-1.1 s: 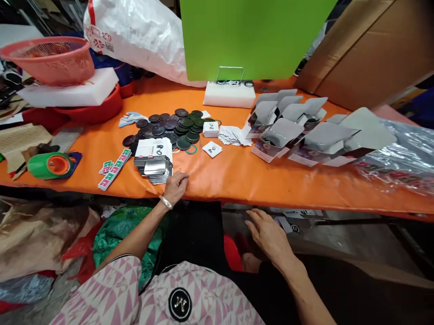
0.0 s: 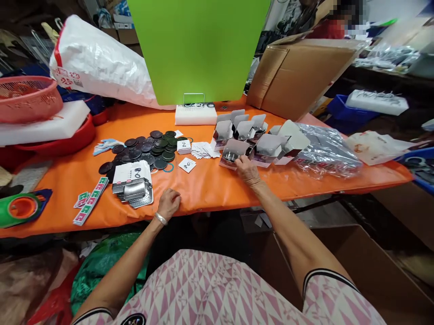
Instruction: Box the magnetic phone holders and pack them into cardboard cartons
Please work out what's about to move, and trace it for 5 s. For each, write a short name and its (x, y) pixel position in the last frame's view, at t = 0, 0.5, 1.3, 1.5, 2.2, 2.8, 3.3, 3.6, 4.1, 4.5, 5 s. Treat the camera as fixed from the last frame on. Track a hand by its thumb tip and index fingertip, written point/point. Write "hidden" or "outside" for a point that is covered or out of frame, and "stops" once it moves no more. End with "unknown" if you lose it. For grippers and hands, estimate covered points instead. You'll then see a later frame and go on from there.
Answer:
small open product box: (234, 153) (203, 183) (181, 184) (176, 184) stops
small white printed card: (187, 164) (187, 164) (187, 164) (187, 164) (187, 168) (196, 178) (199, 168) (186, 147) (199, 158) (187, 162) hidden
black round disc: hidden hidden hidden hidden hidden hidden (152, 161) (174, 150) (192, 157) (185, 166) hidden
left hand: (179, 196)/(181, 196) (206, 198)/(198, 184) (180, 198)/(174, 185) (175, 196)/(171, 183) (164, 167)/(160, 162) (161, 165)/(159, 161) (149, 155)/(145, 157) (170, 145)/(165, 146) (160, 156)/(155, 150) (178, 203)/(171, 178) (185, 198)/(181, 180)
right hand: (239, 163)/(235, 167) (205, 197)/(202, 189) (180, 191)/(178, 192) (183, 157)/(186, 161) (193, 167)/(194, 161) (201, 170)/(202, 164) (199, 172)/(200, 164) (185, 150)/(187, 146) (197, 159)/(200, 155) (188, 165)/(188, 165) (179, 181)/(180, 183)

